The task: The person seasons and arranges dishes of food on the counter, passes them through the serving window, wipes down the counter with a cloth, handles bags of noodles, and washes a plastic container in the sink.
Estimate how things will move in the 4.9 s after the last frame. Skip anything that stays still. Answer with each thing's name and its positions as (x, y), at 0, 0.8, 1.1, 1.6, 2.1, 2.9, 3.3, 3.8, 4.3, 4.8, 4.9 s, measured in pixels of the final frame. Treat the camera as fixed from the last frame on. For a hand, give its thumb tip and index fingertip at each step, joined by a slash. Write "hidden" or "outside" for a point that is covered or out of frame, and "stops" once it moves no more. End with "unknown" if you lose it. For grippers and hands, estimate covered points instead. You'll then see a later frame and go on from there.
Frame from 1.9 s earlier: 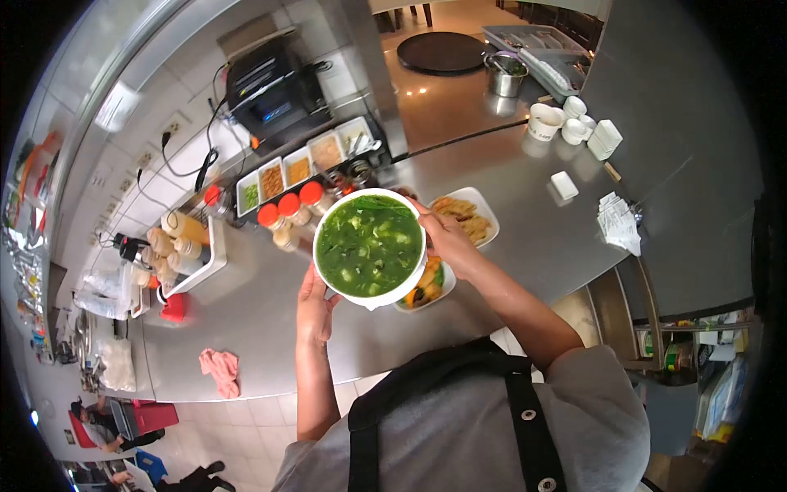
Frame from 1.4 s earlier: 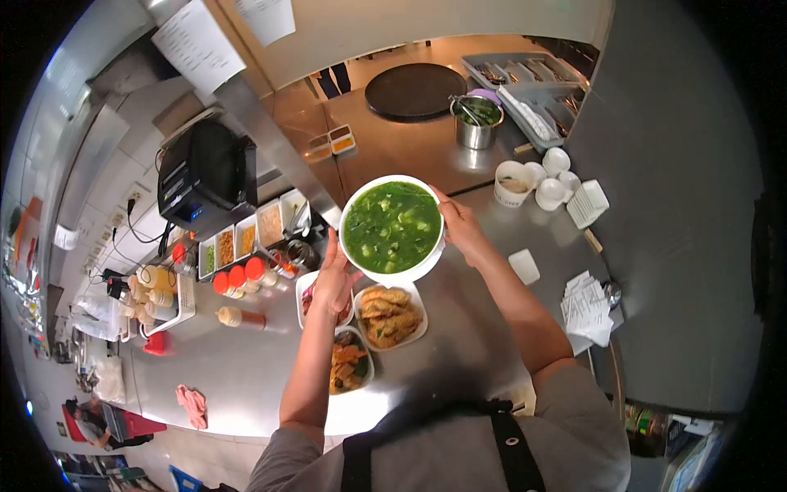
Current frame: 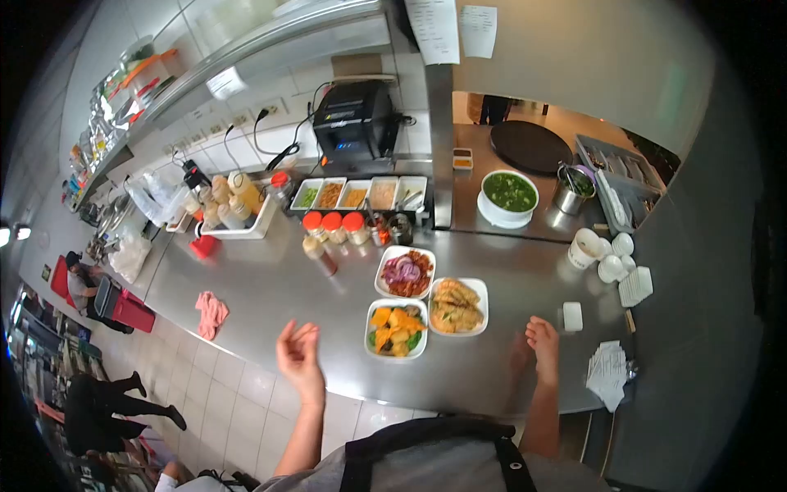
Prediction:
wooden clothespin: hidden hidden hidden hidden hidden hidden hidden (537, 417) (605, 329) (549, 203) (541, 205)
left hand: (313, 334)/(296, 322) (316, 481)/(313, 479) (327, 458)/(327, 456) (362, 401)/(354, 379) (388, 407)/(387, 384) (440, 426)/(442, 403) (439, 430)/(444, 405) (437, 430)/(438, 408) (443, 432)/(454, 409) (370, 440)/(367, 431) (375, 438)/(372, 430)
right hand: (537, 324)/(532, 321) (437, 430)/(430, 426) (423, 410)/(417, 405) (454, 439)/(451, 432) (562, 426)/(559, 420) (606, 405)/(595, 392) (552, 413)/(543, 403) (539, 425)/(537, 419) (615, 340)/(605, 333) (558, 206)/(556, 209) (547, 203)/(546, 207)

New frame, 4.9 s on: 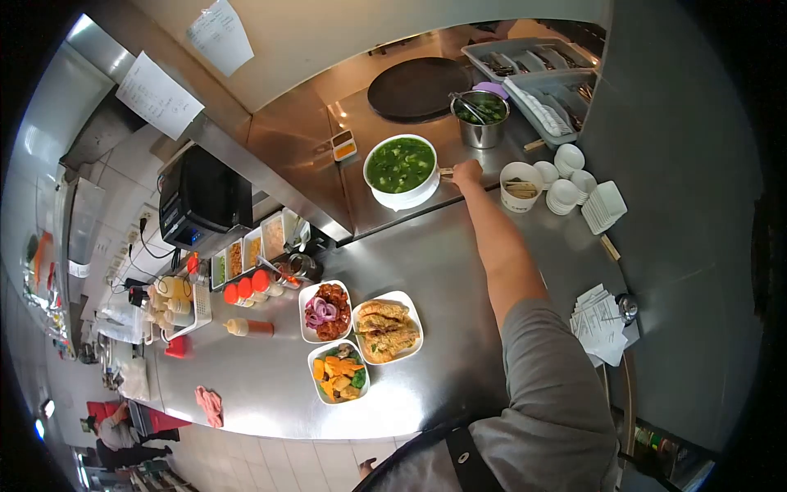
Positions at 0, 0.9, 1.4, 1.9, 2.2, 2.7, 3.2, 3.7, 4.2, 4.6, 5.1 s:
white order ticket: (77, 261) (77, 261) (128, 351) (349, 424) (389, 414) (414, 401) (419, 395) (427, 391) (422, 386) (421, 381) (415, 379)
pile of paper receipts: (600, 325) (600, 325) (600, 325) (600, 325) (600, 325) (600, 325) (567, 326) (552, 314) stops
silver service bell: (626, 307) (626, 307) (626, 307) (626, 307) (626, 307) (605, 330) (578, 354) (547, 351) stops
wooden clothespin: (610, 247) (610, 247) (610, 247) (610, 247) (610, 247) (610, 247) (610, 247) (610, 247) (584, 260) hidden hidden
left hand: (384, 453)/(381, 446) (370, 445)/(367, 439) (325, 462)/(331, 460) (354, 439)/(347, 430) (389, 427)/(384, 414) (410, 416)/(407, 402) (413, 412)/(411, 397) (418, 409)/(417, 392) (416, 405)/(414, 388) stops
right hand: (455, 163)/(456, 168) (115, 330)/(111, 320) (133, 358)/(134, 359) (372, 420)/(373, 415) (445, 376)/(447, 369) (623, 311)/(624, 302) (589, 351)/(591, 348) (596, 334)/(600, 324) (587, 262)/(591, 258) (527, 158)/(527, 155) (525, 153)/(525, 150)

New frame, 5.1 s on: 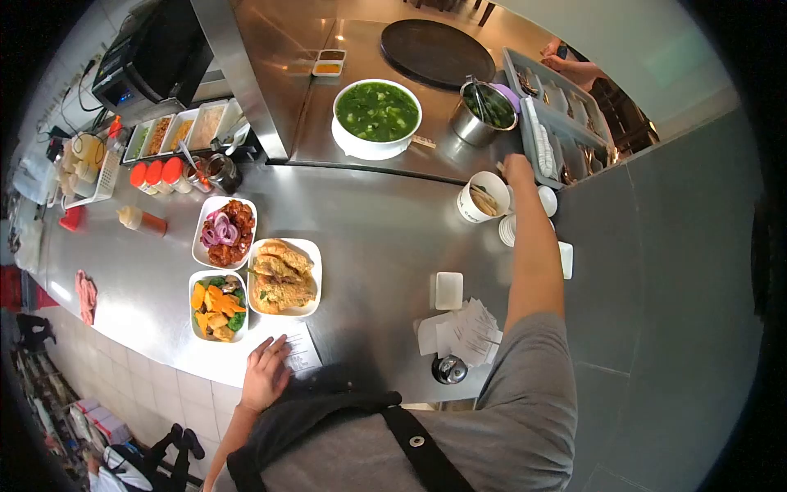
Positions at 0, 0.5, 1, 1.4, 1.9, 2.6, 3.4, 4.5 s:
pile of paper receipts: (460, 335) (460, 335) (514, 344) (506, 345) stops
small white rectangular dish: (449, 290) (449, 290) (449, 290) (472, 272) (542, 268) hidden hidden hidden
left hand: (287, 373)/(288, 352) (287, 374)/(289, 357) (282, 381)/(283, 364) (281, 379)/(282, 361) (280, 379)/(280, 361) (279, 381)/(271, 361) (280, 378)/(273, 357) (282, 377)/(273, 355)
right hand: (506, 168)/(508, 166) (484, 295)/(493, 283) (531, 333)/(535, 333) (464, 279)/(480, 273) (522, 277)/(538, 269) (300, 384)/(294, 375) (325, 375)/(317, 362) (299, 381)/(291, 372)

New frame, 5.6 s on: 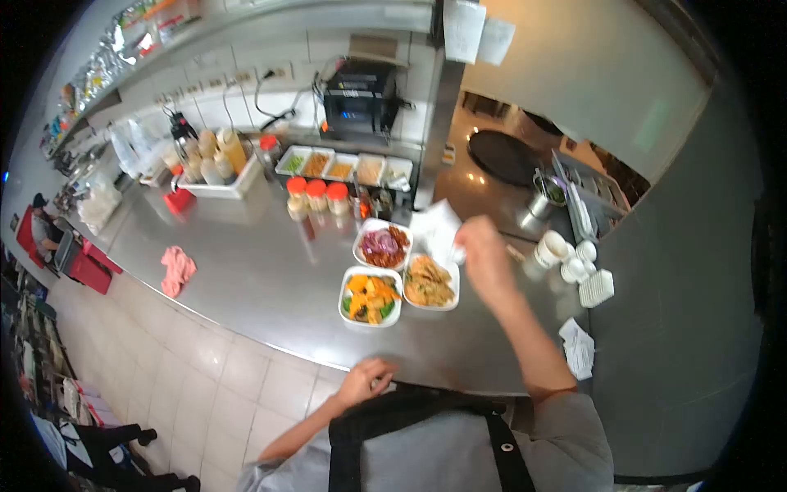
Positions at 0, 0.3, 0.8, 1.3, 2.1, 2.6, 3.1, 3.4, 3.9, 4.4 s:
white dish of fried golden food: (430, 282) (430, 282) (430, 282) (430, 282) (476, 219) (470, 182) stops
white dish of pumpkin and vegetables: (370, 298) (370, 298) (370, 298) (370, 298) (371, 298) (378, 301) (414, 302) (441, 298) (512, 224) (503, 194)
white order ticket: (437, 229) (384, 37) hidden hidden (367, 26) stops
left hand: (391, 376)/(394, 368) (329, 382)/(342, 379) (302, 417)/(309, 413) (326, 310)/(333, 311) (344, 317)/(344, 309) (353, 324)/(348, 314) (385, 318)/(388, 312) (411, 316)/(409, 308) (369, 321)/(369, 314) (370, 323)/(371, 316)
right hand: (467, 240)/(464, 242) (404, 40)/(405, 33) (408, 82)/(415, 65) (459, 300)/(450, 300) (489, 237)/(484, 242) (492, 213)/(490, 216) (470, 315)/(466, 314) (461, 317)/(457, 311) (522, 242)/(521, 242) (510, 219)/(506, 221)

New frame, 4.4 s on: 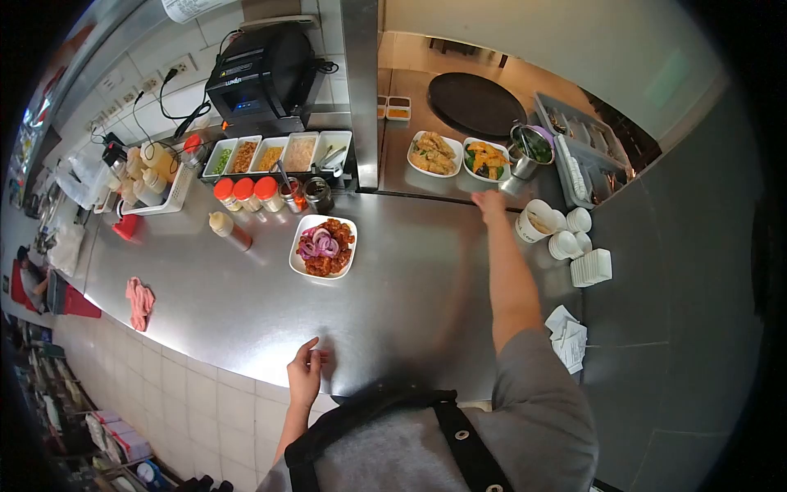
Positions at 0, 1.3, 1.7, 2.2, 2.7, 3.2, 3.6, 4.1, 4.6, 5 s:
white dish of red meat with onion: (323, 247) (357, 253) (384, 246) (368, 270) (427, 200) (420, 173) stops
squeeze bottle of red sauce: (230, 230) (230, 230) (230, 230) (230, 230) (230, 230) (230, 230) (230, 230) (230, 230) (230, 230) (189, 229)
left hand: (317, 351)/(318, 341) (311, 439)/(312, 435) (313, 423)/(312, 419) (312, 438)/(312, 437) (308, 400)/(308, 397) (318, 433)/(317, 431) (311, 431)/(306, 433) (339, 397)/(334, 398) (223, 250)/(187, 243) (200, 229)/(187, 223)
right hand: (485, 187)/(480, 188) (382, 249)/(388, 257) (413, 252)/(410, 257) (397, 276)/(395, 281) (446, 215)/(446, 222) (434, 219)/(424, 218) unknown

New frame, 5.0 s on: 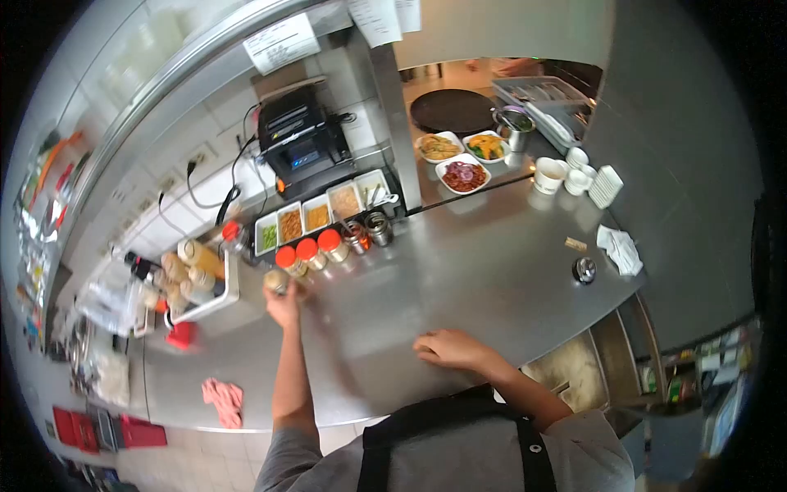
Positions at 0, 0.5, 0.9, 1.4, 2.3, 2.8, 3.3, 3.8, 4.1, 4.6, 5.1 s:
pink cloth: (224, 401) (224, 401) (224, 401) (224, 401) (224, 401) (219, 408) (249, 300) (213, 353) (236, 353) (269, 398) (243, 394)
squeeze bottle of red sauce: (278, 285) (202, 278) (206, 286) stops
left hand: (293, 279)/(274, 278) (215, 269)/(197, 278) (223, 292)/(201, 298) (392, 400)/(365, 395) (391, 474)/(383, 470) outside outside outside outside outside outside
right hand: (421, 352)/(419, 350) (466, 378)/(467, 372) (476, 342)/(477, 336) (518, 163)/(527, 134) (445, 293)/(442, 273) (214, 413)/(203, 397) (239, 295)/(242, 290) (207, 369)/(198, 352) (232, 365)/(227, 351) (260, 408)/(260, 405) (248, 386)/(236, 372)

